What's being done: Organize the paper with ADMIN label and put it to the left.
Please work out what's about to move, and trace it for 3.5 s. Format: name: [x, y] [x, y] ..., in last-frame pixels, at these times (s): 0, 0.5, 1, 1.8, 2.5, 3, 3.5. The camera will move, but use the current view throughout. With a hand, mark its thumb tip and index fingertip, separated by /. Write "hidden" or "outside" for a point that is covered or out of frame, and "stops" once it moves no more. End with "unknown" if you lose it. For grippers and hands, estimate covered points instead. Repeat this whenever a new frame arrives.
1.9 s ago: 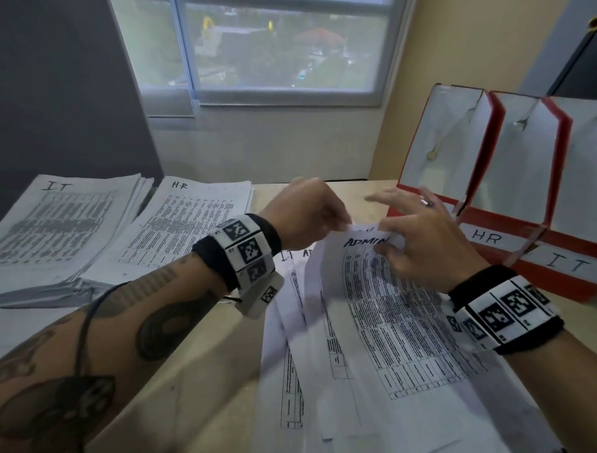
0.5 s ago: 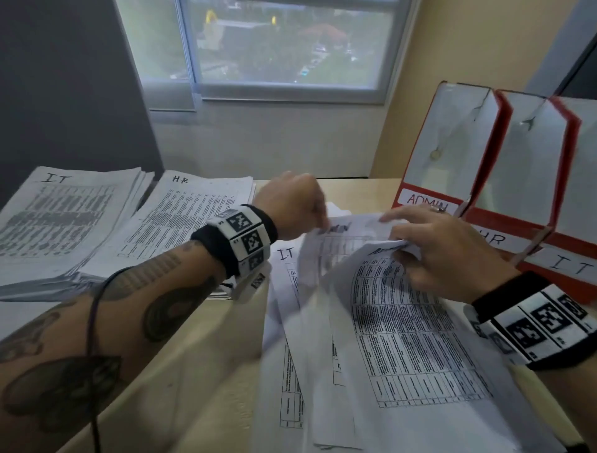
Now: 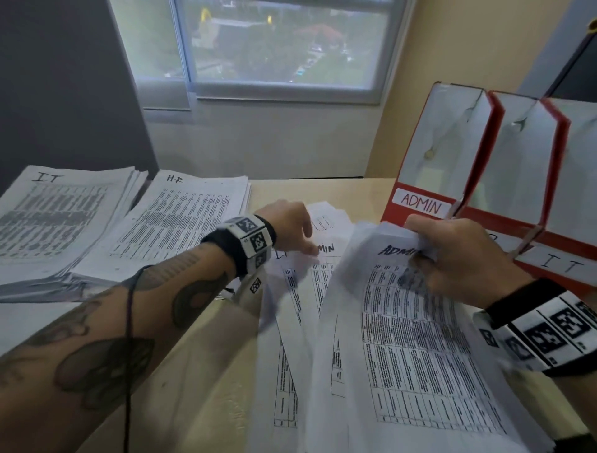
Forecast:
ADMIN-labeled paper sheets: [415, 341] [416, 349] [406, 342] [422, 358] [428, 357] [424, 174] [425, 169]
left hand: [323, 254]/[309, 242] [319, 259]/[310, 245] [374, 227]/[369, 223] [311, 237]/[316, 242] [361, 246]/[345, 252] [350, 129]/[344, 140] [370, 152]/[364, 152]
right hand: [420, 272]/[410, 250] [413, 269]/[408, 264] [410, 261]/[409, 258] [414, 273]/[411, 274] [435, 278]/[441, 227] [526, 122]/[544, 120] [496, 149]/[508, 133]

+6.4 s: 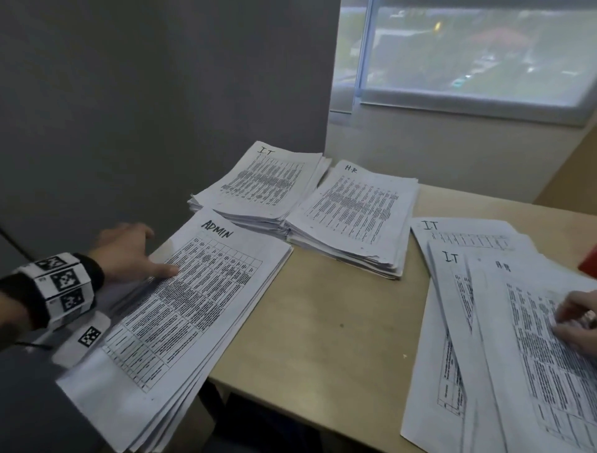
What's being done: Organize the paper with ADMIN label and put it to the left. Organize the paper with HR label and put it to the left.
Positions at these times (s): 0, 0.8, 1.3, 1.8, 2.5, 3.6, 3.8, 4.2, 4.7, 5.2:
HR-labeled paper sheets: [550, 360] [567, 394] [567, 398] [576, 406] outside outside outside outside outside outside

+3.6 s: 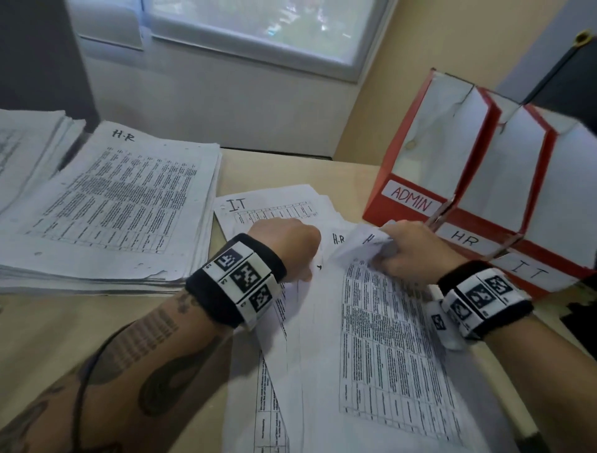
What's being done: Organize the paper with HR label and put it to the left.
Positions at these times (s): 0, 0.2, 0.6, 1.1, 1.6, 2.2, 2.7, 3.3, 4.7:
HR-labeled paper sheets: [392, 350] [387, 342] [392, 340] [391, 345] [415, 358] [407, 338] [407, 334] [427, 362] [590, 191]
left hand: [306, 270]/[301, 251] [301, 260]/[299, 244] [299, 255]/[299, 244] [306, 263]/[301, 247] [318, 270]/[300, 248] [322, 280]/[307, 269] [324, 283]/[307, 268] [327, 283]/[309, 261] [463, 172]/[443, 160]
right hand: [371, 259]/[373, 259] [363, 256]/[352, 241] [367, 262]/[365, 248] [377, 270]/[367, 254] [429, 290]/[433, 273] [392, 249]/[397, 256] [399, 258]/[398, 257] [455, 310]/[461, 291] [580, 197]/[596, 174]

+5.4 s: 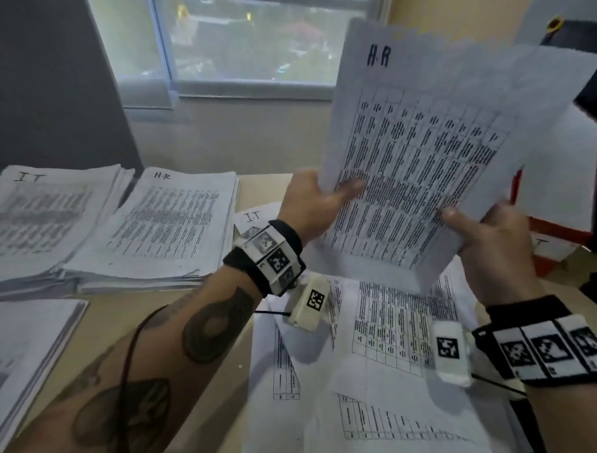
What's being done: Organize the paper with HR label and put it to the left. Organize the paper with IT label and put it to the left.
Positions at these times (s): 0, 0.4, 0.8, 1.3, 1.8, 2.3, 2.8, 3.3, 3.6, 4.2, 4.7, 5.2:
HR-labeled paper sheets: [424, 163] [182, 181] [174, 219] [164, 219] stops
IT-labeled paper sheets: [396, 336] [396, 336] [396, 336] [407, 319] [408, 323] [432, 344] [384, 350] [389, 359] [386, 362] [387, 349] [383, 354] [376, 358]
left hand: [362, 182]/[357, 188] [165, 174]/[144, 179] [155, 219]/[131, 218] [292, 233]/[280, 216] [318, 262]/[310, 246] [287, 244]/[289, 244] [307, 249]/[304, 231] [311, 255]/[304, 229] [309, 266]/[297, 247] [287, 249]/[290, 251] [300, 252]/[297, 247] [305, 262]/[301, 235]
right hand: [444, 209]/[445, 200] [395, 304]/[396, 291] [390, 299]/[397, 290] [377, 273]/[392, 237] [404, 250]/[408, 249] [407, 264]/[413, 263] [346, 271]/[344, 265] [340, 292]/[343, 279] [346, 290]/[345, 278] [364, 260]/[378, 265] [347, 271]/[345, 264] [330, 277]/[338, 277]

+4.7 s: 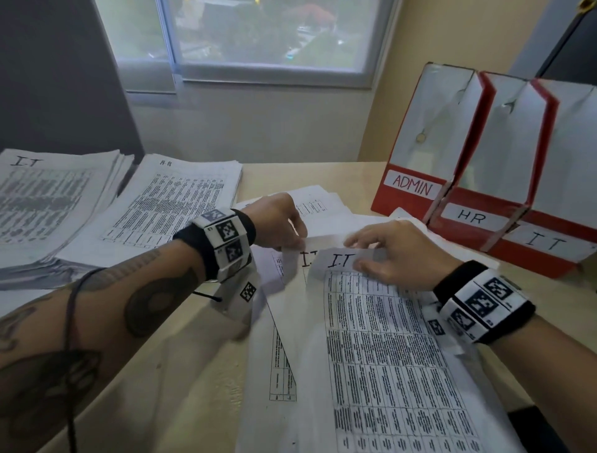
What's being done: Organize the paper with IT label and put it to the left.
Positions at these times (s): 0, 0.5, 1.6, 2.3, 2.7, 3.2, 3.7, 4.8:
IT-labeled paper sheets: [387, 360] [381, 365] [382, 323] [374, 331] [365, 331] [364, 334] [359, 340] [365, 324]
left hand: [302, 246]/[300, 241] [307, 256]/[304, 228] [315, 217]/[313, 221] [318, 249]/[318, 220] [328, 238]/[323, 215] [333, 246]/[322, 215] [331, 250]/[325, 220] [290, 209]/[293, 210]
right hand: [351, 267]/[349, 260] [333, 273]/[341, 274] [396, 233]/[401, 231] [365, 244]/[362, 243] [361, 246]/[358, 240] [356, 245]/[353, 241] [348, 254]/[348, 249] [409, 250]/[412, 238]

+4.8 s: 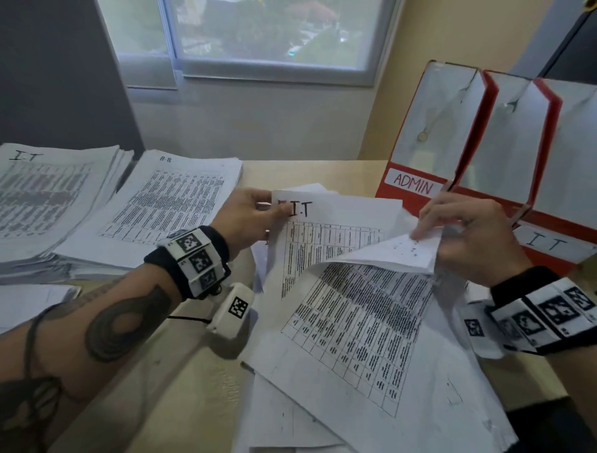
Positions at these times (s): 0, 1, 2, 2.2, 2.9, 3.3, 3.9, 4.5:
IT-labeled paper sheets: [364, 322] [383, 341] [373, 343] [375, 343] [382, 346] [393, 350] [380, 355] [377, 338]
left hand: [290, 206]/[293, 207] [302, 256]/[291, 247] [327, 211]/[317, 218] [310, 257]/[296, 242] [336, 211]/[329, 220] [319, 261]/[303, 252] [315, 265]/[301, 251] [287, 222]/[270, 222]
right hand: [410, 249]/[412, 237] [418, 254]/[405, 236] [396, 254]/[394, 223] [409, 262]/[397, 229] [399, 262]/[409, 238] [403, 267]/[402, 251] [397, 277]/[399, 261] [396, 259]/[404, 224]

